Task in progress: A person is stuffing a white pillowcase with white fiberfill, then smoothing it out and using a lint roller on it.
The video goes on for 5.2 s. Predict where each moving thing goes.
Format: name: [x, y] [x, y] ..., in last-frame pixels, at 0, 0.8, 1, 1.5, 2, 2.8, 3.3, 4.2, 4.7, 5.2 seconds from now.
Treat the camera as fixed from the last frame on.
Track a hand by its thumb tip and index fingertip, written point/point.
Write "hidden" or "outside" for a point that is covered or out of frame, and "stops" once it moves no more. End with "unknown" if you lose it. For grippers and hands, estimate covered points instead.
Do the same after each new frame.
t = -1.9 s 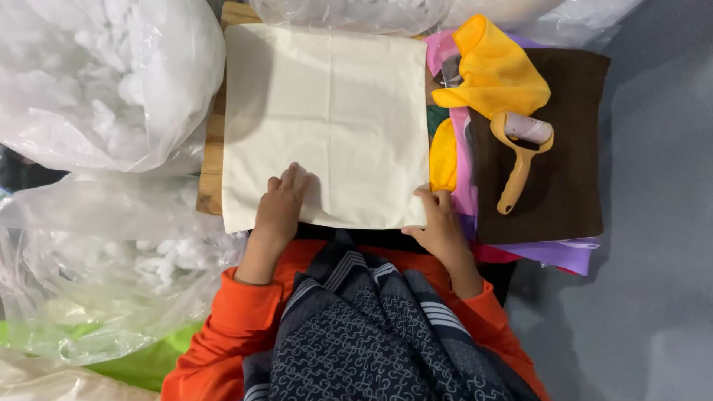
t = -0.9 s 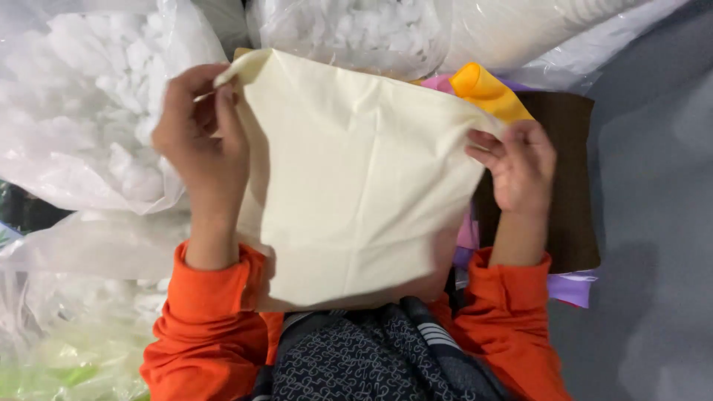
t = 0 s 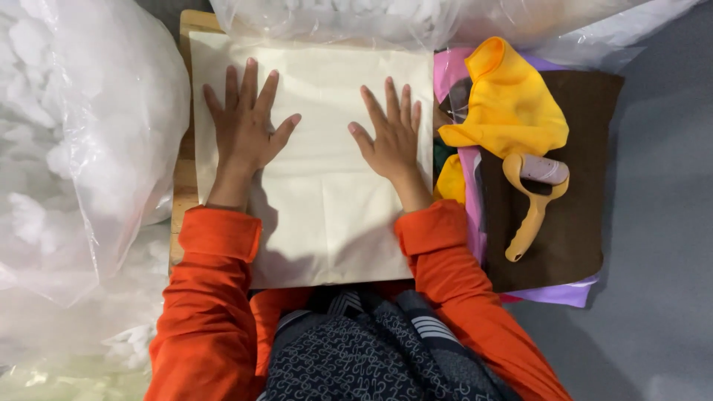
cream-white pillowcase: [315, 162] [320, 173] [320, 173] [326, 196] [368, 233] [336, 234] [346, 217] [349, 218] [353, 204] [334, 198]
left hand: [296, 118]/[275, 71] [347, 311]/[347, 277] [345, 284]/[348, 274] [212, 260]/[207, 255] [295, 276]/[291, 247] [100, 325]/[185, 245] [259, 260]/[249, 239] [211, 202]/[216, 180] [269, 230]/[246, 201] [219, 207]/[190, 171]
right hand: [353, 125]/[364, 87] [379, 304]/[382, 284] [375, 278]/[377, 277] [410, 260]/[415, 256] [505, 230]/[471, 223] [506, 252]/[483, 210] [480, 205]/[521, 196] [483, 208]/[456, 193] [479, 173]/[461, 167] [426, 215]/[442, 197]

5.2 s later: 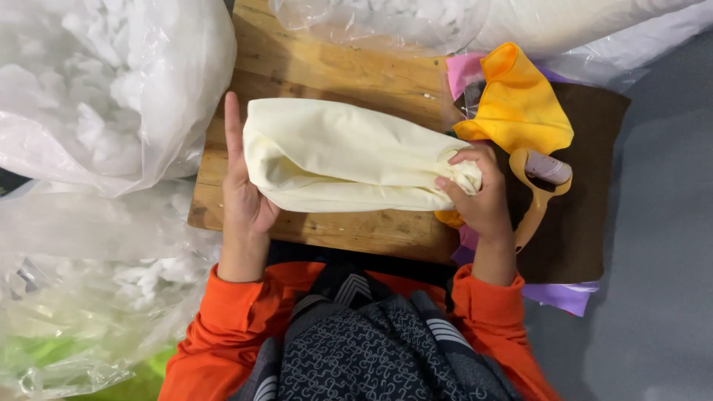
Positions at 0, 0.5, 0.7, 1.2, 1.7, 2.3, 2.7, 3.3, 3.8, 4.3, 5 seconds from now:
cream-white pillowcase: [354, 158] [363, 177] [382, 194] [371, 177] [357, 179] [348, 127] [358, 115] [360, 108] [360, 108] [343, 120] [359, 103]
handful of white fiberfill: hidden hidden hidden hidden hidden hidden hidden hidden outside [361, 105] [353, 66]
left hand: [252, 147]/[231, 114] [270, 189]/[283, 139] [287, 222]/[314, 164] [299, 217]/[307, 149] [314, 212]/[300, 157] [274, 130]/[288, 90] [308, 101]/[300, 75] outside [367, 21]/outside [343, 110]/[351, 96] [305, 59]/[288, 36]
right hand: [438, 178]/[454, 163] [475, 183]/[447, 197] [483, 188]/[477, 196] [439, 208]/[450, 160] [400, 187]/[387, 175] [376, 162]/[374, 108] [385, 58]/[381, 26] outside [374, 15]/outside [356, 102]/[350, 88] [370, 64]/[375, 22]

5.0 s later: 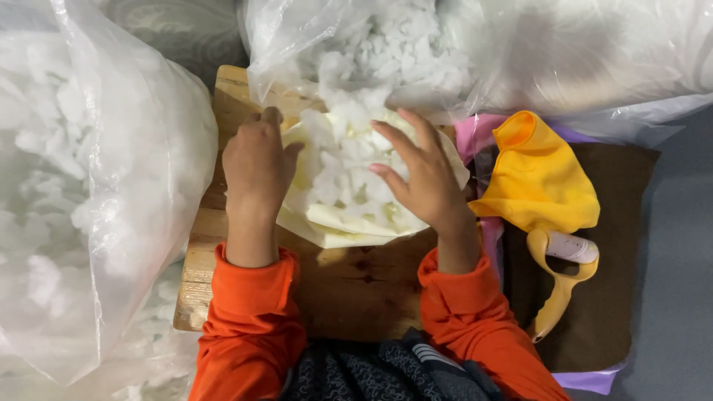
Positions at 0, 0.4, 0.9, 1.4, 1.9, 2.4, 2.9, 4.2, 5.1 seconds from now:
cream-white pillowcase: [359, 195] [369, 194] [355, 204] [344, 205] [366, 188] [366, 180] [357, 183] [359, 194] [378, 177]
handful of white fiberfill: [351, 167] [332, 210] [361, 205] [361, 205] [374, 205] [339, 183] [367, 188] [391, 210] [383, 197]
left hand: [298, 151]/[278, 128] [292, 192]/[287, 167] [302, 188]/[286, 157] [244, 154]/[262, 147] [232, 160]/[260, 165] [263, 163]/[292, 135] [346, 174]/[350, 174] [380, 209]/[388, 177] [365, 175]/[375, 176]
right hand: [371, 168]/[375, 125] [323, 207]/[314, 187] [369, 100]/[359, 64] [424, 189]/[448, 197] [507, 191]/[501, 171] [372, 193]/[363, 194] [371, 199]/[367, 176] [440, 185]/[451, 164] [399, 177]/[392, 176]

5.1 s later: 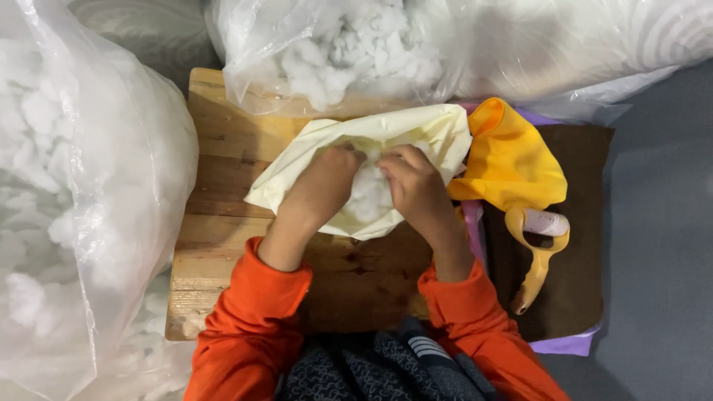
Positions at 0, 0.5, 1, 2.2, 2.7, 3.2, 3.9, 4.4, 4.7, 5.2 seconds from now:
cream-white pillowcase: [362, 169] [356, 170] [356, 173] [355, 174] [351, 163] [341, 161] [334, 166] [355, 178] [352, 194] [389, 236]
handful of white fiberfill: [368, 189] [365, 181] [365, 181] [376, 172] [360, 167] [360, 167] hidden hidden hidden hidden
handful of white fiberfill: hidden hidden hidden hidden hidden [327, 23] [358, 189] [367, 182] [375, 211] hidden
left hand: [349, 169]/[359, 169] [335, 190]/[342, 166] [346, 191]/[346, 178] [289, 177]/[321, 132] [288, 159]/[293, 120] [287, 153]/[288, 125] [360, 230]/[377, 138] [334, 196]/[329, 173] [338, 215]/[333, 169] [256, 258]/[260, 224]
right hand: [383, 167]/[377, 166] [391, 179]/[384, 161] [384, 185]/[371, 159] [301, 209]/[290, 179] [341, 7]/outside [341, 39]/[332, 23] [350, 203]/[346, 184] [388, 187]/[412, 168] [409, 205]/[412, 180] [546, 222]/[544, 203]

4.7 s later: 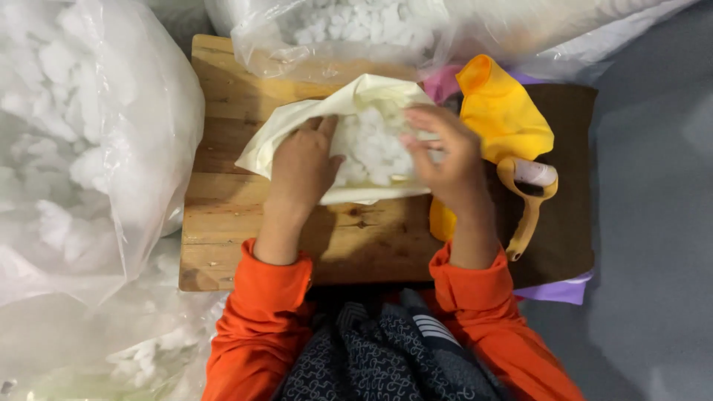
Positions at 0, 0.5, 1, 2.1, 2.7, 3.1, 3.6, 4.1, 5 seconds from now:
cream-white pillowcase: [351, 143] [387, 167] [390, 235] [367, 224] stops
handful of white fiberfill: hidden hidden hidden hidden hidden hidden [182, 328] [143, 358] [397, 263]
left hand: [338, 162]/[332, 118] [265, 189]/[268, 152] [247, 268]/[261, 203] [349, 235]/[349, 208] outside [120, 322]/[55, 325] [116, 304]/[99, 303] outside [352, 315]/[346, 269]
right hand: [404, 137]/[406, 112] [531, 151]/[528, 132] [535, 231]/[522, 221] [384, 238]/[373, 205] outside [182, 348]/[139, 344] [187, 315]/[186, 301] [180, 372]/[162, 350] [415, 270]/[436, 240]

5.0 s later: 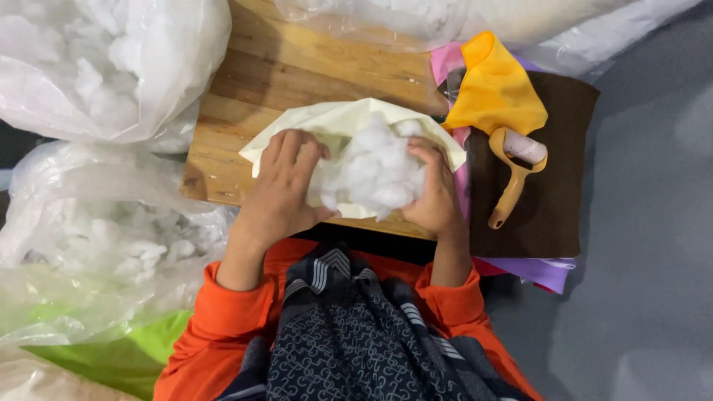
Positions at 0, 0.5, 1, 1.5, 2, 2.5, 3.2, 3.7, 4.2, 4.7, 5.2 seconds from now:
cream-white pillowcase: [351, 150] [364, 157] [366, 146] [357, 153] [337, 141] [331, 146] [351, 169] [351, 162] [323, 150] [331, 159] [343, 151]
handful of white fiberfill: [373, 169] [364, 163] [355, 152] [346, 158] [342, 151] [330, 151] [355, 172] [349, 168] [337, 157] [331, 163] [346, 157]
left hand: [327, 217]/[325, 161] [337, 153]/[326, 138] [329, 166]/[340, 140] [316, 152]/[319, 130] [328, 126]/[330, 98] [302, 174]/[295, 142] [340, 168]/[340, 145] [329, 185]/[323, 146] [313, 164]/[317, 130] [267, 155]/[253, 157] [247, 125]/[258, 120]
right hand: [391, 186]/[411, 149] [378, 165]/[375, 135] [368, 153]/[361, 142] [368, 156]/[360, 149] [372, 160]/[351, 153] [358, 143]/[364, 145] [363, 177]/[356, 174] [353, 194]/[350, 169] [362, 152]/[362, 136] [426, 141]/[398, 142] [446, 140]/[439, 126]

